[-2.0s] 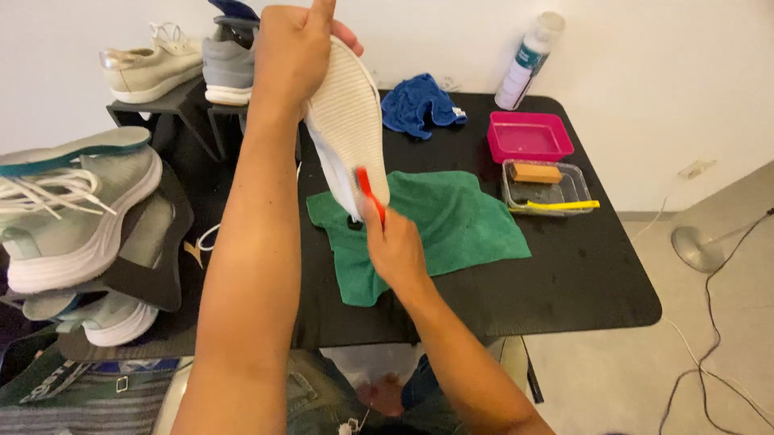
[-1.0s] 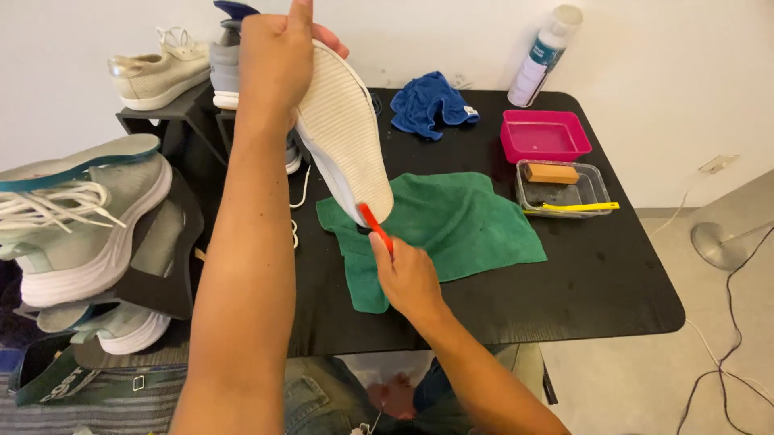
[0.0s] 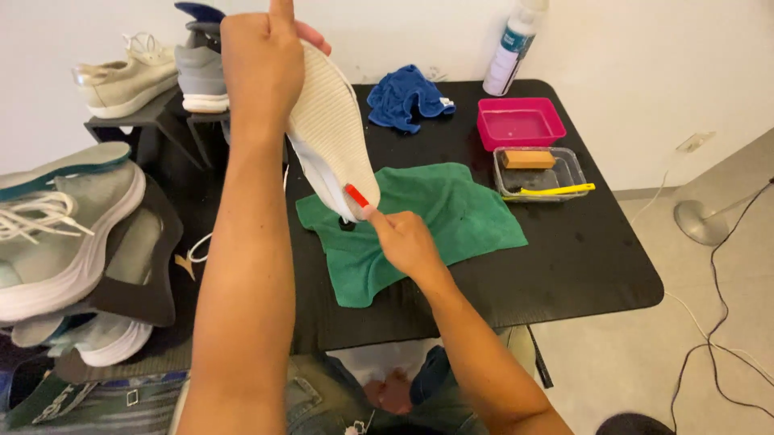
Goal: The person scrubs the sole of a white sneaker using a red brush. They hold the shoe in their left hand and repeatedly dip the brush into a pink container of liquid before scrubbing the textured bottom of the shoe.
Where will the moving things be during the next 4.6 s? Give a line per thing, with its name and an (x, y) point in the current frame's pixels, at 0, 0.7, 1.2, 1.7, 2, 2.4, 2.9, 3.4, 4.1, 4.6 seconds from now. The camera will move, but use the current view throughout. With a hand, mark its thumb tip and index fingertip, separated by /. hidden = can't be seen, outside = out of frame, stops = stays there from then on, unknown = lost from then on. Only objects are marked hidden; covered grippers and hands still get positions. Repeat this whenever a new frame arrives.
white sneaker with ribbed sole: (329, 133) (324, 135) (328, 135) (323, 132) (302, 135) (309, 135) (313, 122) (307, 117) (324, 113) (331, 108)
small red brush: (365, 205) (361, 211) (367, 206) (375, 195) (368, 176) (373, 192) (384, 182) (382, 181) (389, 185) (397, 178)
left hand: outside/(325, 56) outside/(320, 60) outside/(325, 57) outside/(313, 55) (224, 5)/(274, 61) (283, 36)/(276, 41) (334, 178)/(320, 76) (331, 181)/(322, 80) (355, 170)/(339, 74) (364, 169)/(357, 89)
right hand: (364, 208)/(401, 238) (360, 213)/(401, 238) (361, 207)/(402, 237) (385, 200)/(384, 224) (374, 184)/(363, 179) (374, 200)/(373, 199) (381, 190)/(377, 184) (379, 189)/(375, 185) (388, 190)/(390, 190) (392, 183)/(396, 181)

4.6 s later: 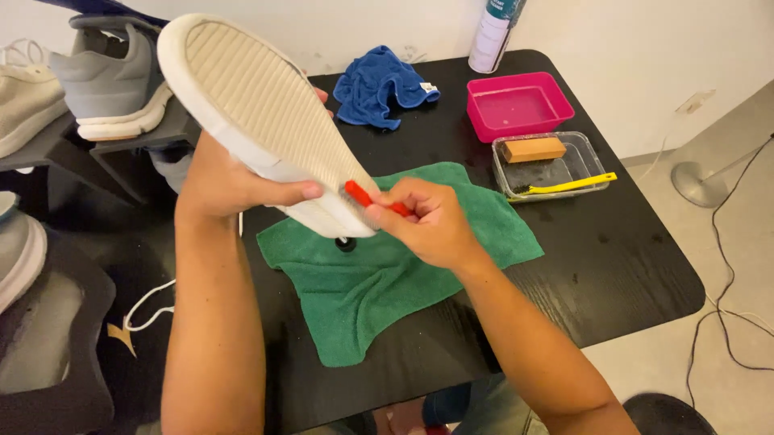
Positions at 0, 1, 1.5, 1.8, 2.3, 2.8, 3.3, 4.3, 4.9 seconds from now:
small red brush: (377, 203) (381, 196) (386, 187) (381, 196) (384, 190) (382, 188) (380, 187) (380, 212) (388, 193)
left hand: (330, 205)/(304, 95) (335, 204)/(309, 96) (342, 203)/(313, 93) (338, 203)/(309, 93) (342, 198)/(311, 87) (340, 203)/(310, 89) (324, 199)/(291, 80) stops
right hand: (371, 210)/(377, 208) (374, 201)/(380, 203) (378, 193)/(387, 199) (374, 203)/(389, 212) (375, 197)/(389, 203) (373, 194)/(385, 205) (373, 193)/(382, 201) (375, 225)/(379, 221) (383, 203)/(386, 205)

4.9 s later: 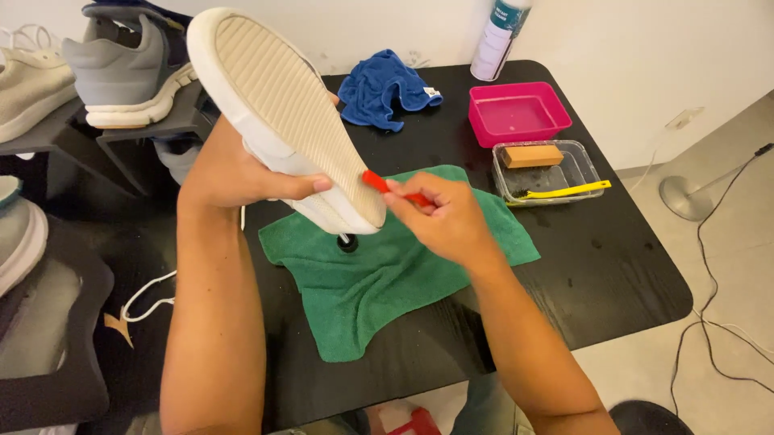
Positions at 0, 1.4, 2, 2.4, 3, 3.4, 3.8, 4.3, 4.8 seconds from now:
white sneaker with ribbed sole: (288, 123) (274, 119) (272, 119) (269, 122) (275, 124) (296, 127) (281, 127) (283, 127) (271, 131)
small red brush: (395, 190) (377, 211) (382, 194) (376, 207) (372, 210) (383, 193) (355, 165) (353, 152) (342, 167)
left hand: (334, 193)/(304, 76) (324, 192)/(295, 76) (323, 187)/(291, 72) (323, 192)/(297, 75) (335, 200)/(317, 79) (343, 201)/(326, 72) (329, 198)/(309, 76) (324, 199)/(307, 80) (324, 205)/(310, 82)
right hand: (391, 200)/(394, 201) (374, 221)/(379, 219) (377, 199)/(383, 201) (370, 215)/(378, 212) (367, 216)/(374, 215) (376, 200)/(380, 202) (346, 174)/(351, 173) (344, 160)/(346, 159) (331, 169)/(333, 174)

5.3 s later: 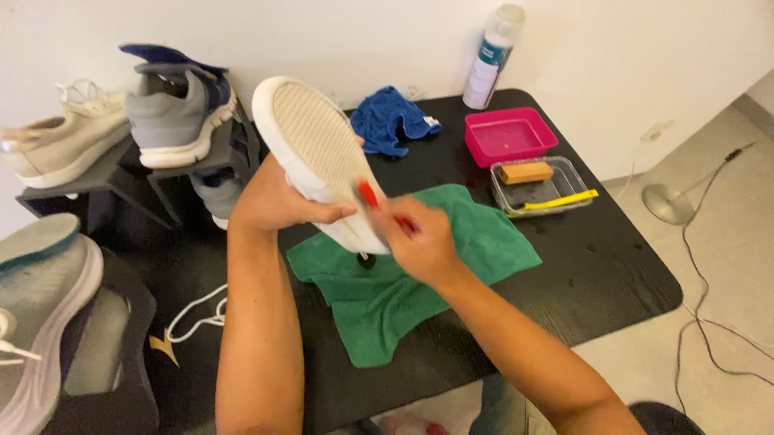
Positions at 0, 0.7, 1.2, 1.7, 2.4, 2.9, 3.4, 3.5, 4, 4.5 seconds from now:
white sneaker with ribbed sole: (322, 164) (304, 183) (298, 181) (296, 171) (297, 170) (293, 172) (297, 175) (302, 176) (304, 174) (310, 176)
small red brush: (381, 208) (400, 249) (409, 259) (409, 244) (368, 323) (404, 248) (388, 250) (366, 234) (359, 224) (360, 223)
left hand: (353, 215)/(338, 119) (255, 137)/(246, 69) (173, 90)/(254, 108) (183, 85)/(253, 100) (191, 92)/(242, 107) (185, 94)/(247, 109) (188, 97)/(257, 115) (206, 98)/(265, 117) (219, 102)/(268, 114) (222, 104)/(272, 115)
right hand: (373, 213)/(377, 219) (396, 258)/(391, 253) (432, 262)/(406, 258) (436, 269)/(423, 255) (413, 322)/(421, 315) (418, 252)/(449, 275) (395, 250)/(436, 273) (375, 237)/(418, 261) (366, 227)/(410, 251) (367, 225)/(417, 246)

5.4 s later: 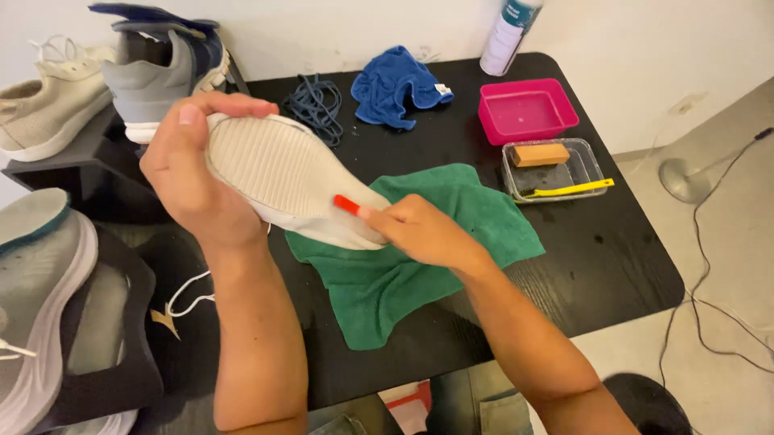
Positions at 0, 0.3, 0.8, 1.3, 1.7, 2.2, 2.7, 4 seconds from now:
white sneaker with ribbed sole: (294, 181) (289, 175) (292, 183) (283, 186) (277, 183) (280, 186) (282, 191) (293, 193)
small red brush: (358, 210) (392, 224) (387, 234) (370, 238) (378, 241) (360, 232) (346, 221) (348, 220)
left hand: (193, 112)/(253, 116) (180, 114)/(236, 113) (190, 122)/(243, 118) (183, 124)/(238, 120) (174, 125)/(225, 122) (178, 129)/(231, 124) (188, 129)/(243, 124) (203, 131)/(259, 125)
right hand: (360, 211)/(410, 227) (395, 224)/(445, 235) (388, 234)/(440, 248) (373, 237)/(424, 251) (379, 240)/(430, 253) (362, 232)/(413, 253) (351, 220)/(403, 240) (351, 221)/(407, 246)

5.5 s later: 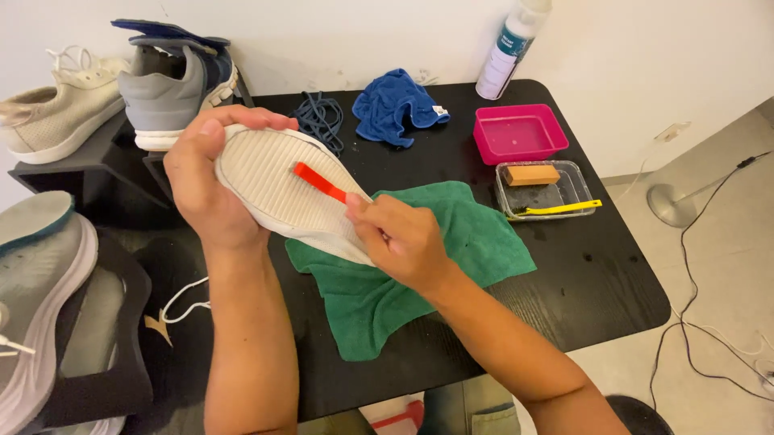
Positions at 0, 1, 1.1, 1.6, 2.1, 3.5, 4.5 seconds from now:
white sneaker with ribbed sole: (299, 193) (302, 190) (297, 189) (303, 193) (299, 193) (299, 192) (276, 180)
small red brush: (333, 190) (366, 203) (341, 188) (361, 198) (387, 215) (362, 201) (386, 239)
left hand: (217, 131)/(267, 128) (221, 134)/(270, 126) (216, 137)/(265, 128) (222, 132)/(275, 126) (211, 134)/(265, 126) (216, 140)/(263, 131) (184, 124)/(230, 117)
right hand: (355, 210)/(356, 221) (381, 214)/(394, 237) (360, 203)/(366, 219) (378, 208)/(386, 232) (397, 227)/(410, 253) (380, 215)/(378, 223) (399, 251)/(404, 263)

